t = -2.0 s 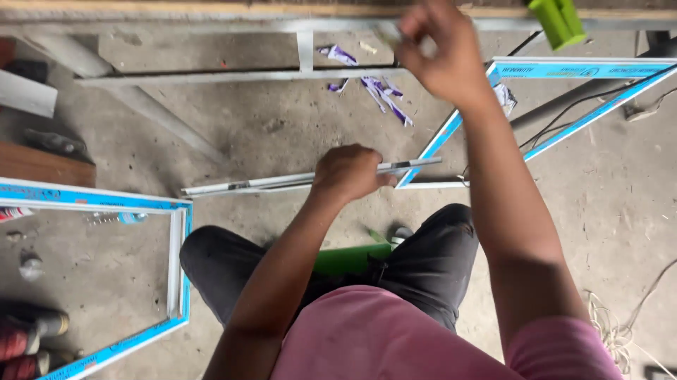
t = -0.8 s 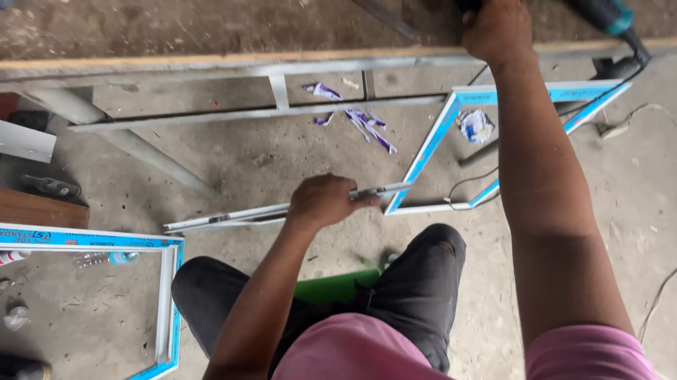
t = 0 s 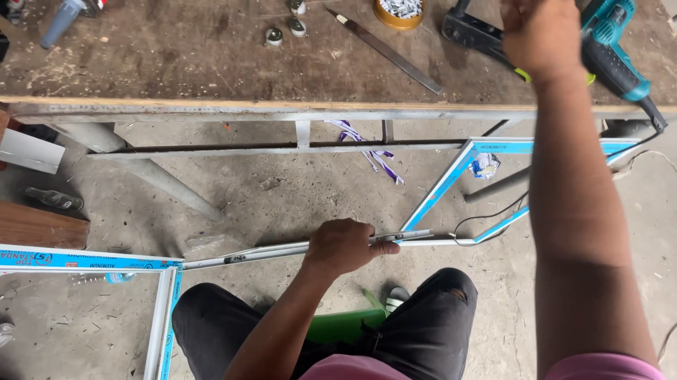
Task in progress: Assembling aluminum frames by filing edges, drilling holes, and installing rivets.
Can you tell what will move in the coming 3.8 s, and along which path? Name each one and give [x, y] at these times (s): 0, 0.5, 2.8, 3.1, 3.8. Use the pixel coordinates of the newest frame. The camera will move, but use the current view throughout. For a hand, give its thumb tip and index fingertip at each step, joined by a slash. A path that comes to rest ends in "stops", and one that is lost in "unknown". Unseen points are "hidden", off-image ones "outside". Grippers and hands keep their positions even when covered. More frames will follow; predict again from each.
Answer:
black rivet gun with green handles: [506, 51] [506, 51] [562, 64] [538, 53] [515, 54]
right hand: [506, 28]/[505, 19] [419, 11]/[403, 10] [572, 22]/[584, 26] [508, 28]/[531, 27] [509, 3]/[505, 19]

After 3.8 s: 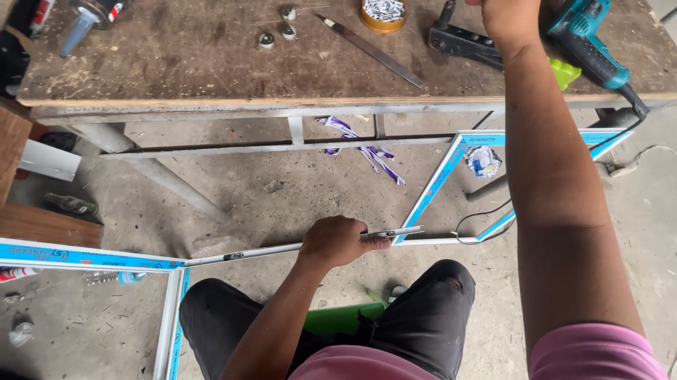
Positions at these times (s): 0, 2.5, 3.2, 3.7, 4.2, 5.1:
white aluminum frame with blue film: [294, 248] [297, 244] [316, 245] [285, 249] [281, 249] [283, 255]
small metal roller fitting: [385, 233] [392, 229] [394, 226] [398, 227] [400, 228] [401, 240]
teal corded electric drill: [587, 37] hidden [605, 217] [509, 237] [498, 234] [489, 242]
left hand: [392, 243]/[360, 249] [385, 227]/[364, 246] [388, 226]/[370, 238] [395, 231]/[379, 243] [396, 231]/[380, 243] [398, 241]/[389, 252]

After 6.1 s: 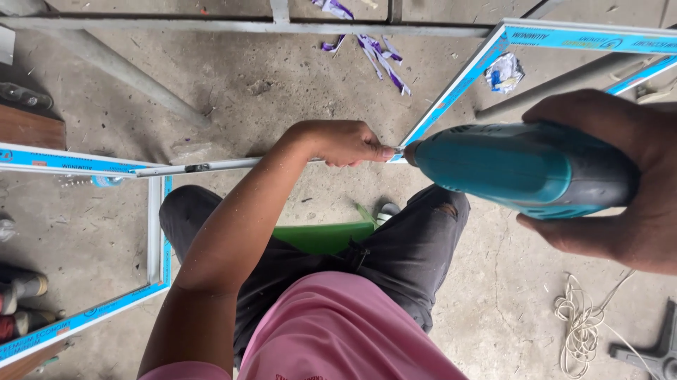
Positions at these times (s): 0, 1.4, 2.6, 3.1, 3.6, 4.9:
white aluminum frame with blue film: [259, 163] [260, 158] [277, 141] [255, 141] [254, 148] [230, 145]
small metal roller fitting: hidden [397, 148] [370, 122] [343, 126] [346, 122] [355, 123]
black rivet gun with green handles: hidden hidden outside outside hidden [418, 182]
teal corded electric drill: [520, 169] [525, 149] hidden outside outside hidden
left hand: [394, 156]/[360, 163] [392, 152]/[364, 162] [367, 124]/[346, 143] [339, 128]/[336, 143] [339, 125]/[331, 145] [353, 127]/[339, 139]
right hand: [527, 221]/[533, 128] [535, 201]/[530, 91] unknown

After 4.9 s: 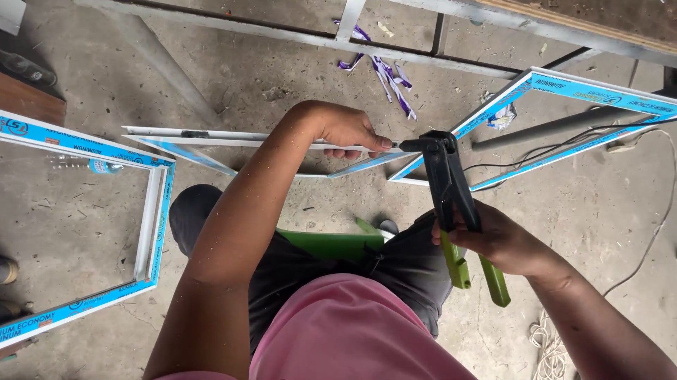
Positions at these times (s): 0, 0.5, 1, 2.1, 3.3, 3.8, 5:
white aluminum frame with blue film: [270, 151] [269, 153] [263, 156] [252, 165] [276, 139] [263, 139] [272, 139]
small metal roller fitting: [391, 145] hidden hidden hidden hidden hidden [382, 128]
black rivet gun with green handles: [457, 206] [468, 190] [458, 192] [479, 209] [475, 184] [480, 167] [459, 164]
left hand: [391, 148]/[372, 158] [391, 148]/[366, 164] [388, 152]/[360, 168] [382, 159]/[363, 176] [393, 135]/[368, 152] [376, 127]/[360, 142] [380, 123]/[358, 142]
right hand: [445, 237]/[437, 226] [445, 197]/[465, 200] [441, 213]/[469, 205] [474, 240]/[468, 225] [440, 205]/[470, 201] [455, 183]/[493, 195] [445, 177]/[451, 175]

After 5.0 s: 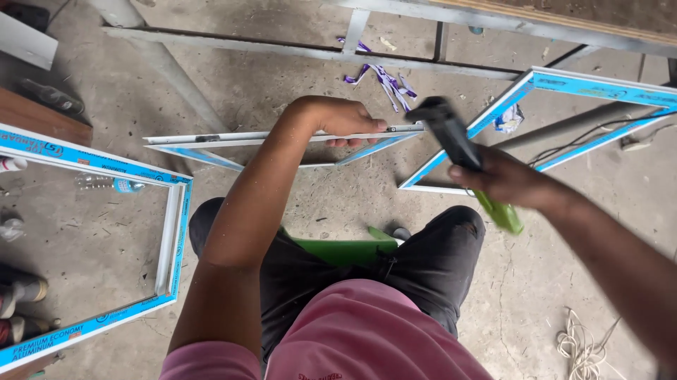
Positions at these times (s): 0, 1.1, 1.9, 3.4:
white aluminum frame with blue film: [286, 148] [298, 103] stops
small metal roller fitting: [390, 129] [416, 44] stops
black rivet gun with green handles: [468, 160] [561, 213] [624, 211] [560, 204]
left hand: [388, 125]/[368, 146] [558, 290]/[539, 277] outside [461, 229]/[439, 223]
right hand: [455, 174]/[461, 173] [524, 228]/[523, 250] [569, 238]/[543, 250] [505, 185]/[459, 202]

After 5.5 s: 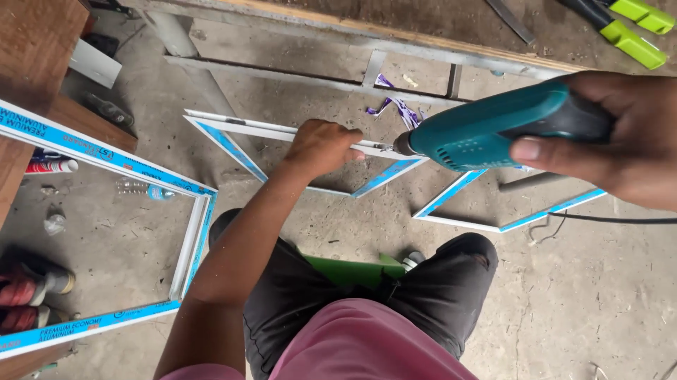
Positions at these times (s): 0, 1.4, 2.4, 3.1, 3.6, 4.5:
small metal roller fitting: [381, 147] [386, 151] [382, 151] [384, 153] [389, 136] [390, 128]
black rivet gun with green handles: [613, 16] [613, 16] [613, 16] [613, 16] [613, 16] [631, 33]
teal corded electric drill: [502, 127] [448, 94] [448, 104] [457, 95] hidden hidden
left hand: [359, 157]/[352, 146] [363, 163]/[352, 149] [362, 163]/[353, 147] [360, 163]/[352, 149] [361, 150]/[348, 142] [363, 143]/[351, 133]
right hand: [516, 146]/[528, 128] [449, 137]/[497, 95] [449, 149]/[472, 104] [471, 128]/[499, 100] unknown

